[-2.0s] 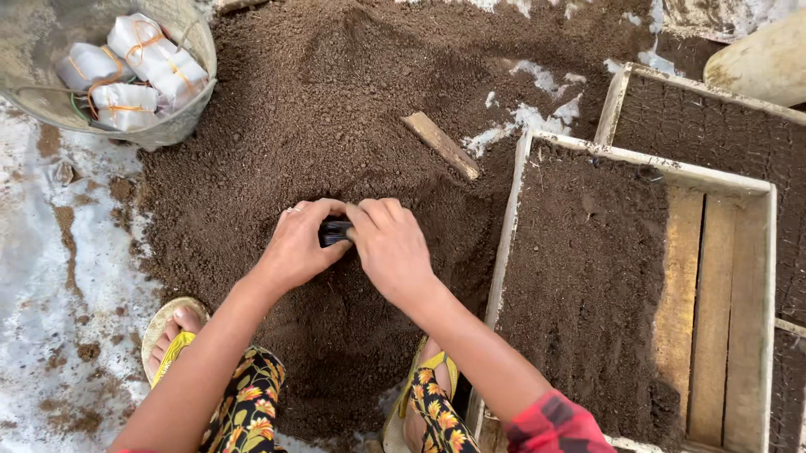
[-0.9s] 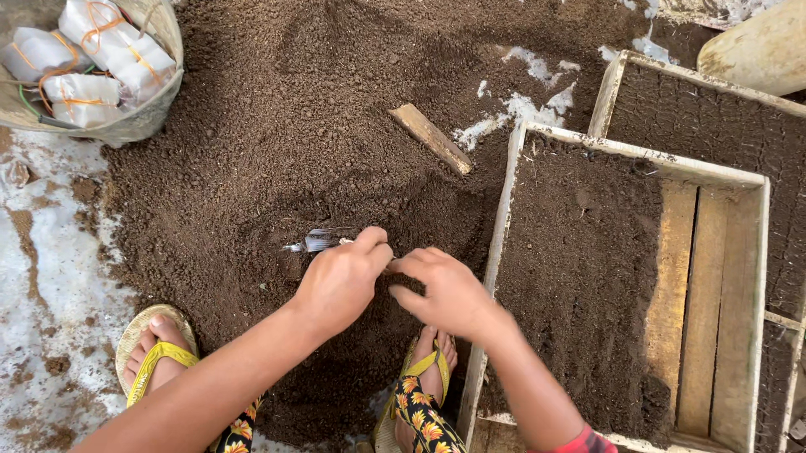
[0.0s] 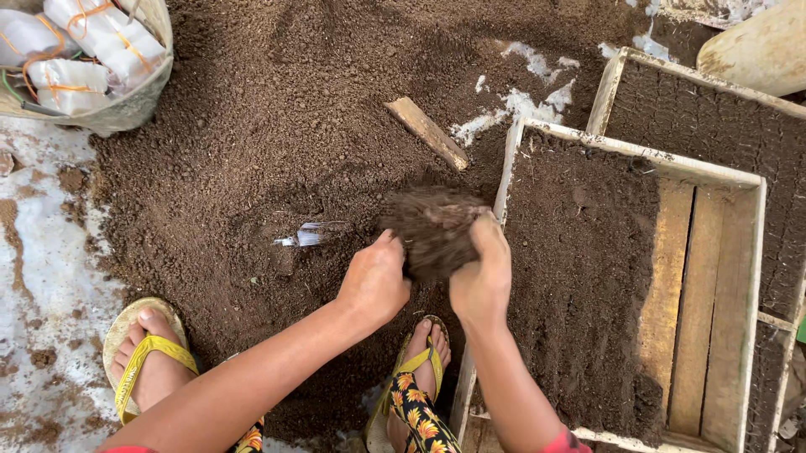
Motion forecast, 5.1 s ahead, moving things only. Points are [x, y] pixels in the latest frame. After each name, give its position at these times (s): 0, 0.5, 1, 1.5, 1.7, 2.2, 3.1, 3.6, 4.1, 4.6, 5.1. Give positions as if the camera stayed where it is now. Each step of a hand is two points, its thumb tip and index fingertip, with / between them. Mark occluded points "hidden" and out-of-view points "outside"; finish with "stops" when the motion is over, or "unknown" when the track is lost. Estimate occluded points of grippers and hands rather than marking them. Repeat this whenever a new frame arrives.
small clear plastic seedling bag: [408, 264] [394, 245] [393, 256] [384, 257] [412, 278] [649, 370] hidden hidden hidden hidden hidden
small clear plastic seedling bag: hidden hidden hidden hidden hidden hidden [328, 232] [339, 230] [361, 230] [391, 262] [405, 269]
left hand: [402, 281]/[397, 246] [378, 243]/[370, 242] [373, 261]/[375, 238] [384, 256]/[374, 255] [394, 276]/[389, 280] [314, 211]/[309, 197] [319, 233]/[318, 228] [325, 237]/[317, 219] [356, 240]/[351, 244] [372, 245]/[393, 256] [400, 280]/[403, 254]
right hand: [464, 229]/[455, 210] [405, 255]/[415, 240] [419, 265]/[415, 227] [411, 268]/[405, 241] [414, 295]/[411, 253] [651, 380]/[645, 354] [341, 232]/[338, 223] [354, 239]/[370, 241] [378, 272]/[368, 262] [427, 184]/[431, 178] [484, 201]/[456, 187]

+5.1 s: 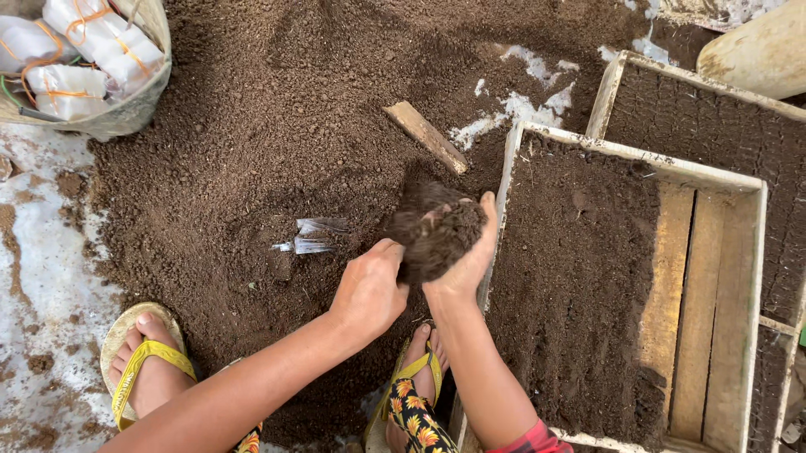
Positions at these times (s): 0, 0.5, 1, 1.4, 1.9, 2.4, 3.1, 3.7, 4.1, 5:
small clear plastic seedling bag: [405, 271] [409, 272] [389, 259] [392, 260] [415, 275] [668, 357] hidden hidden hidden hidden
small clear plastic seedling bag: hidden hidden hidden hidden hidden hidden hidden [332, 231] [358, 230] [390, 290]
left hand: [401, 282]/[404, 256] [398, 276]/[403, 252] [379, 251]/[371, 254] [372, 273]/[370, 242] [395, 281]/[390, 274] [298, 211]/[280, 211] [325, 236]/[329, 223] [334, 243]/[317, 229] [339, 239]/[338, 239] [376, 288]/[389, 290]
right hand: [484, 203]/[456, 189] [408, 282]/[405, 269] [434, 235]/[423, 231] [418, 248]/[416, 221] [412, 293]/[412, 253] [658, 361]/[655, 345] [393, 258]/[396, 240] [347, 242]/[350, 242] [370, 266]/[360, 260] [430, 219]/[409, 223]

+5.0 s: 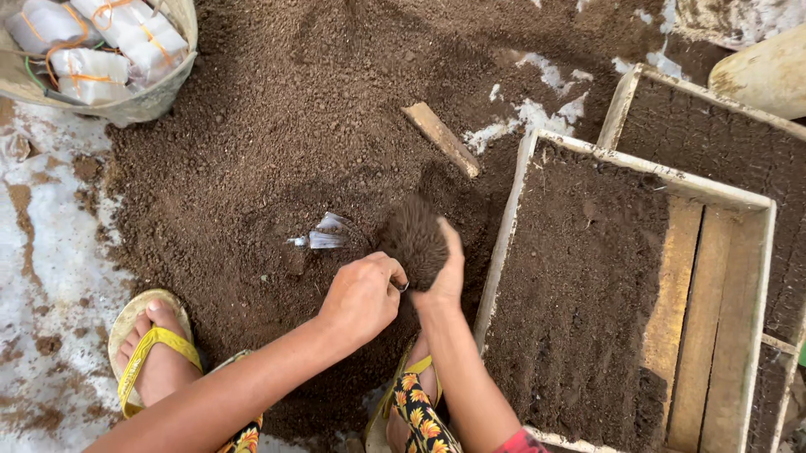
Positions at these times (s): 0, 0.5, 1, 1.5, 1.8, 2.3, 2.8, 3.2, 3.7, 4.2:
small clear plastic seedling bag: [401, 284] [400, 273] [395, 247] [395, 263] [432, 286] [647, 366] hidden hidden hidden hidden
small clear plastic seedling bag: hidden hidden hidden hidden hidden hidden hidden [337, 231] [369, 236] [386, 253]
left hand: [387, 282]/[399, 284] [393, 291]/[401, 272] [376, 242]/[371, 251] [386, 280]/[383, 240] [420, 285]/[415, 275] [334, 232]/[331, 221] [342, 232]/[344, 219] [327, 236]/[332, 203] [361, 232]/[350, 253] [371, 245]/[385, 258]
right hand: [443, 216]/[421, 220] [427, 290]/[422, 268] [423, 227]/[425, 219] [414, 279]/[414, 259] [434, 297]/[434, 256] [648, 373]/[639, 352] [489, 277]/[497, 257] [349, 234]/[358, 232] [383, 256]/[381, 256] [451, 191]/[453, 194]

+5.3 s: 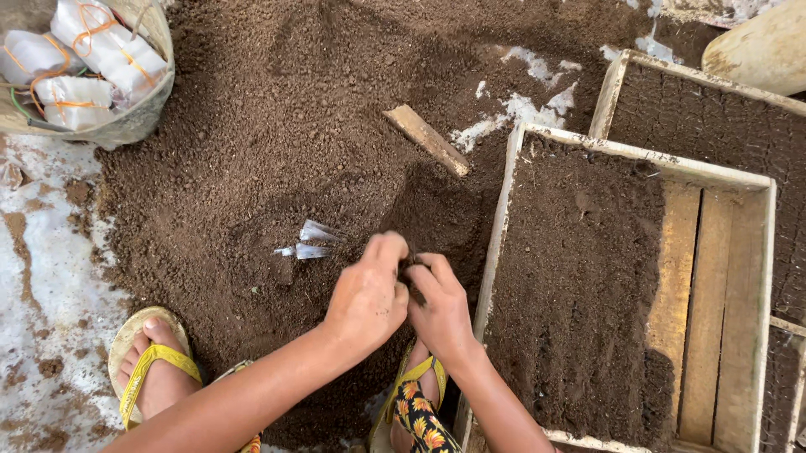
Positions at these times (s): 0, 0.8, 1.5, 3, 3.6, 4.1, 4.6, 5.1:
small clear plastic seedling bag: [407, 273] [395, 270] [413, 293] hidden hidden hidden hidden hidden
small clear plastic seedling bag: hidden hidden hidden [316, 244] [357, 238] [381, 266] [366, 287] [392, 290]
left hand: [392, 278]/[400, 258] [379, 279]/[375, 257] [395, 289]/[395, 273] [304, 247]/[299, 232] [346, 245]/[333, 246] [359, 274]/[366, 268] [346, 274]/[367, 284] [386, 297]/[388, 297]
right hand: [408, 284]/[405, 272] [406, 286]/[407, 259] [413, 298]/[407, 265] [338, 238]/[345, 238] [366, 258]/[367, 267] [384, 286]/[384, 277] [397, 266]/[417, 279] [459, 219]/[435, 211]

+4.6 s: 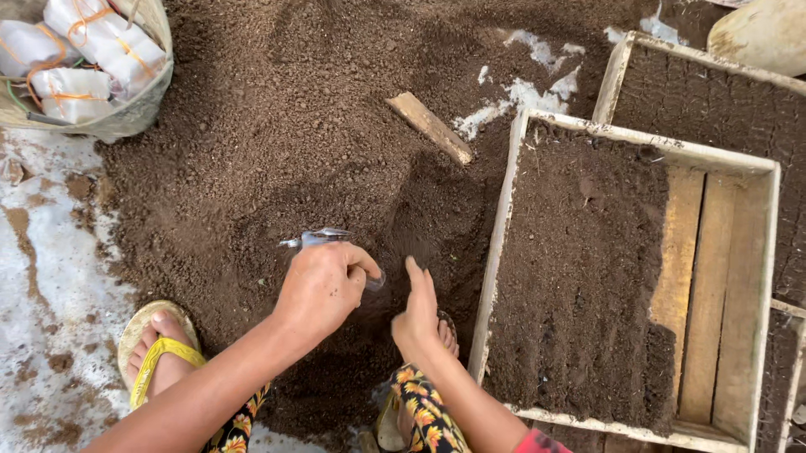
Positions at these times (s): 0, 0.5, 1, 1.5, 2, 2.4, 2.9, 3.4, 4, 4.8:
small clear plastic seedling bag: [374, 279] [398, 283] [420, 281] [401, 252] [398, 258] [450, 273] [652, 325] hidden hidden hidden
small clear plastic seedling bag: hidden hidden hidden hidden hidden hidden hidden hidden [349, 235] [388, 256]
left hand: [353, 267]/[374, 276] [393, 289]/[395, 289] [406, 287]/[420, 270] [384, 242]/[380, 252] [389, 268]/[383, 264] [429, 272]/[417, 257] [322, 234]/[330, 223] [328, 236]/[337, 217] [347, 243]/[331, 224] [388, 247]/[378, 272]
right hand: [403, 259]/[422, 272] [466, 212]/[441, 203] [419, 299]/[417, 280] [421, 211]/[418, 208] [414, 271]/[411, 253] [463, 286]/[461, 257] [654, 330]/[646, 314] [382, 254]/[382, 235] [366, 247]/[376, 247] [390, 272]/[400, 282]

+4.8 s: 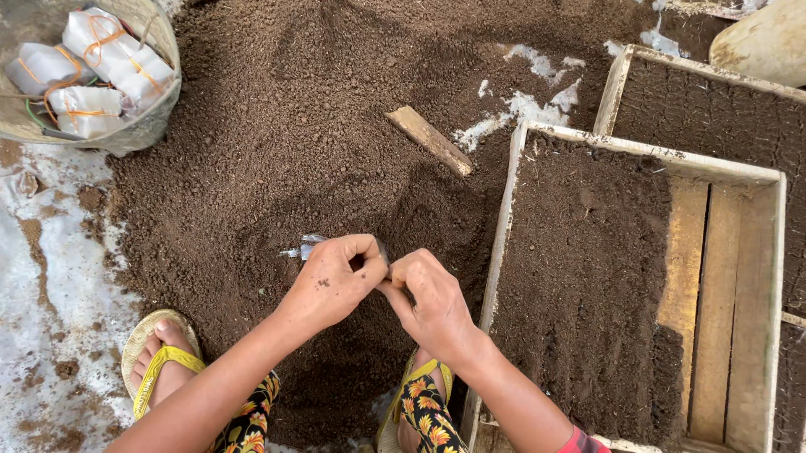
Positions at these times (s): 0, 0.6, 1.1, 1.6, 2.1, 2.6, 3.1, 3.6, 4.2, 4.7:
small clear plastic seedling bag: [384, 262] [382, 239] [407, 274] [412, 274] [417, 271] [404, 263] [416, 279] [676, 324] hidden hidden
left hand: [384, 253]/[374, 277] [358, 229]/[378, 239] [386, 268]/[405, 272] [408, 289]/[406, 272] [405, 277]/[409, 255] [390, 256]/[383, 259] [405, 279]/[398, 266] [328, 226]/[317, 202] [326, 251]/[334, 230] [340, 258]/[320, 245]
right hand: [386, 278]/[395, 287] [376, 149]/[382, 145] [424, 205]/[434, 203] [497, 212]/[466, 194] [411, 279]/[414, 273] [444, 239]/[427, 241] [418, 287]/[415, 252] [673, 332]/[668, 315] [400, 272]/[405, 246] [352, 260]/[356, 262]

